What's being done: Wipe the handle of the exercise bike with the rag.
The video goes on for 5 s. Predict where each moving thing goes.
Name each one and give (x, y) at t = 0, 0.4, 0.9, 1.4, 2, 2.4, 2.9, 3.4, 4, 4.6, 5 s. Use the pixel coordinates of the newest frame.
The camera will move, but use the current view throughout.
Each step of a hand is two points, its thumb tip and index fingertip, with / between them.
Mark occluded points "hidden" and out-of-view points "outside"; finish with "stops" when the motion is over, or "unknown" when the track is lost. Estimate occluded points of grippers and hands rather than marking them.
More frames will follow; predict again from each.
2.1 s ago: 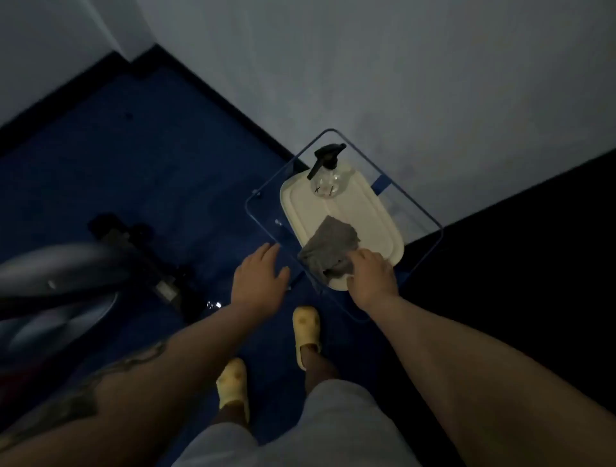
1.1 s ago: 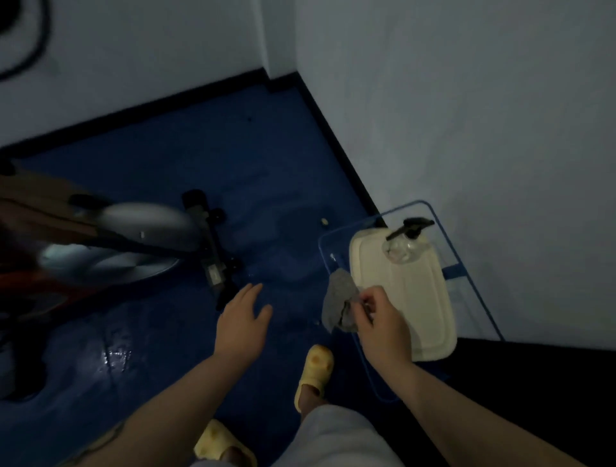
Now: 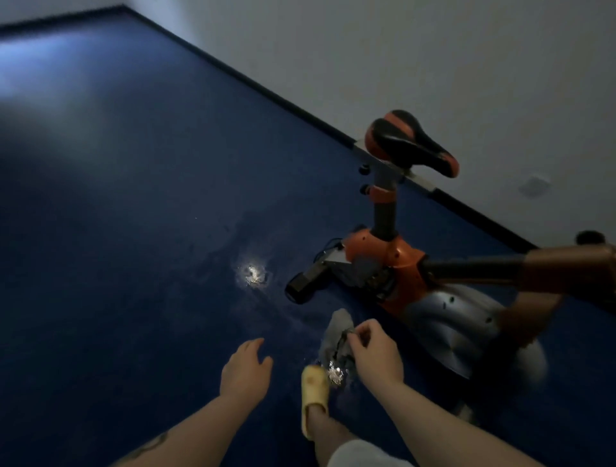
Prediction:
gray rag: (336, 342) (297, 252) (268, 178) (301, 140) (354, 98) (391, 103) (450, 116) (511, 124) outside outside outside
left hand: (267, 354)/(259, 335) (227, 260)/(223, 254) (213, 184)/(216, 184) (268, 127)/(272, 130) (333, 87)/(338, 89) (383, 94)/(389, 98) (443, 110)/(449, 116) (528, 125)/(533, 132) outside outside outside
right hand: (348, 333)/(354, 338) (302, 249)/(307, 253) (276, 179)/(277, 182) (306, 143)/(306, 144) (361, 103)/(358, 104) (396, 111)/(392, 111) (453, 124)/(449, 124) (509, 136)/(504, 135) outside outside outside

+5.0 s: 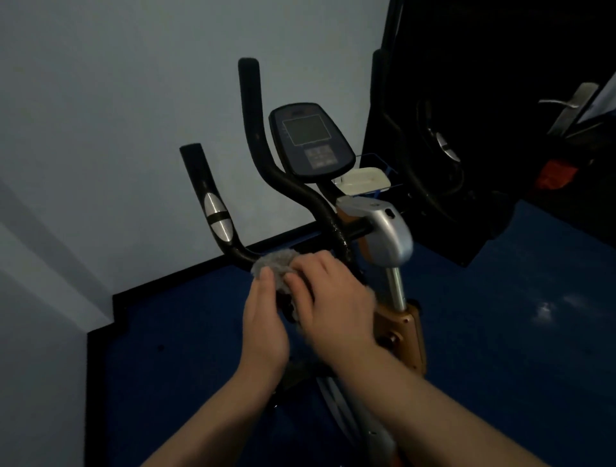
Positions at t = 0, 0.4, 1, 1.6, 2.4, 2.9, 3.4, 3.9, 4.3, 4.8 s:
gray rag: (280, 268) (300, 259) (331, 271) (343, 272) (306, 258) (328, 219) (332, 221) (342, 235) (311, 203) (334, 232)
left hand: (264, 268)/(295, 265) (284, 264)/(305, 266) (293, 260)/(315, 260) (290, 260)/(313, 256) (276, 261)/(307, 264) (325, 246)/(330, 255) (320, 248)/(330, 254) (307, 241)/(316, 237) (211, 140)/(214, 129) (217, 142)/(218, 151)
right hand: (292, 271)/(295, 270) (309, 273)/(312, 267) (337, 265)/(338, 255) (343, 243)/(349, 256) (314, 271)/(310, 262) (328, 210)/(328, 203) (329, 217)/(336, 220) (340, 236)/(344, 241) (314, 195)/(316, 193) (336, 250)/(334, 241)

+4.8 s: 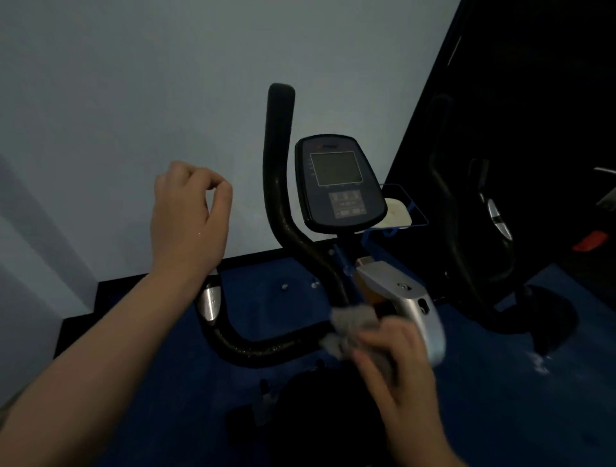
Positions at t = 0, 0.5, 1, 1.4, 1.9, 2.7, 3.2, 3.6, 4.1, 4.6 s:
gray rag: (351, 331) (373, 368) (330, 282) (303, 258) (262, 195) (274, 80) (294, 108) (253, 96) (254, 112) (276, 192)
left hand: (222, 181)/(223, 189) (221, 180)/(223, 193) (217, 182)/(224, 195) (219, 184)/(225, 196) (225, 182)/(229, 196) (220, 159)/(220, 188) (218, 158)/(221, 189) (218, 156)/(221, 184) (212, 155)/(219, 183) (209, 155)/(217, 182)
right hand: (350, 359)/(349, 346) (361, 391)/(367, 376) (327, 285)/(330, 277) (300, 257)/(301, 247) (263, 193)/(262, 182) (276, 94)/(267, 64) (295, 107)/(293, 84) (261, 109)/(260, 76) (250, 131)/(259, 128) (270, 210)/(277, 207)

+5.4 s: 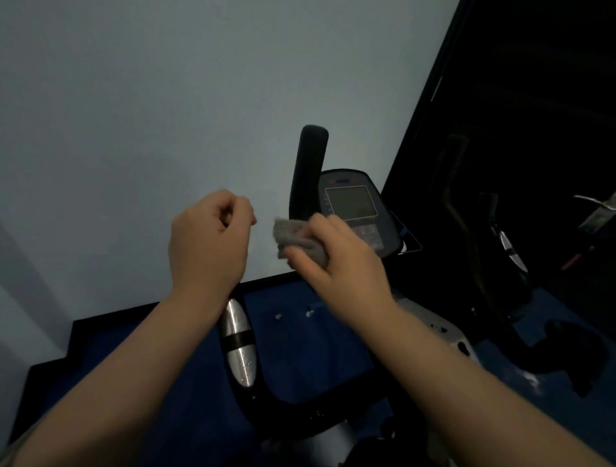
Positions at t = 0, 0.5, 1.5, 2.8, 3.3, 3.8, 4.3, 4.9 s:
gray rag: (297, 241) (302, 246) (331, 235) (418, 372) (431, 419) (413, 387) (431, 341) (418, 363)
left hand: (240, 198)/(254, 223) (240, 198)/(244, 225) (239, 198)/(246, 225) (379, 396)/(364, 325) (388, 404)/(388, 334) (386, 402)/(398, 340) stops
right hand: (280, 248)/(296, 245) (297, 255)/(309, 253) (320, 211)/(334, 214) (420, 364)/(420, 369) (426, 420)/(421, 419) (408, 380)/(408, 380) (431, 339)/(426, 325) (421, 384)/(407, 357)

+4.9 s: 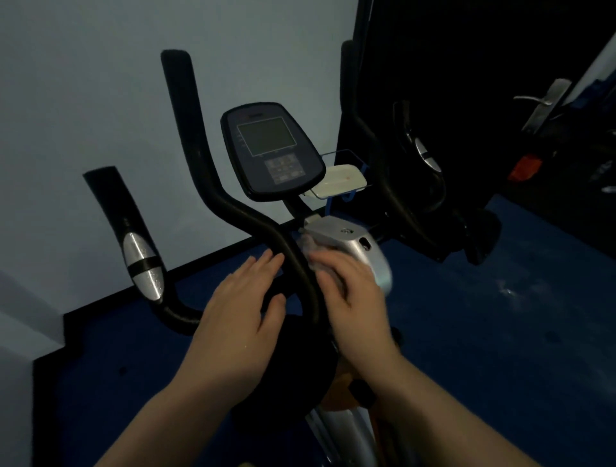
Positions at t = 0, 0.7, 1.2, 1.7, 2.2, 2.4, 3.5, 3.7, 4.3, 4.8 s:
gray rag: (316, 257) (286, 245) (230, 303) (212, 305) (136, 279) (83, 252) (141, 284) (149, 289) (190, 314) (271, 285)
left hand: (284, 290)/(286, 241) (274, 283)/(286, 250) (159, 272)/(172, 248) (150, 273)/(166, 248) (79, 212)/(86, 161) (81, 206)/(104, 164) (85, 196)/(128, 160) (123, 233)/(165, 206) (155, 243)/(168, 258) (159, 242)/(171, 258)
right hand: (319, 272)/(307, 254) (274, 262)/(281, 231) (236, 314)/(208, 288) (218, 310)/(217, 285) (116, 296)/(133, 243) (90, 248)/(99, 218) (111, 223)/(128, 190) (155, 289)/(180, 257) (181, 311)/(224, 301) (268, 280)/(295, 280)

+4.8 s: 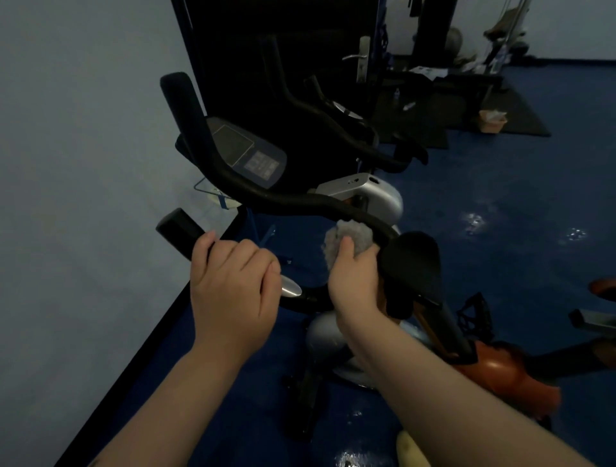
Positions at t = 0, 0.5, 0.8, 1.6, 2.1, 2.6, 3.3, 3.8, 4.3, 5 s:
gray rag: (346, 243) (306, 298) (248, 280) (161, 238) (245, 268) (309, 279) (334, 263) (312, 271) (205, 234) (287, 289)
left hand: (260, 254)/(265, 269) (210, 242)/(213, 209) (168, 235)/(182, 201) (140, 260)/(115, 218) (198, 242)/(190, 198) (283, 263)/(289, 264) (277, 270)/(289, 271) (205, 253)/(189, 215) (180, 245)/(163, 206) (260, 267)/(259, 216)
right hand: (349, 236)/(357, 230) (308, 310)/(295, 268) (238, 304)/(241, 250) (178, 247)/(141, 218) (245, 265)/(248, 257) (314, 266)/(342, 229) (316, 266)/(359, 243) (275, 285)/(274, 256) (198, 258)/(202, 206) (294, 295)/(290, 263)

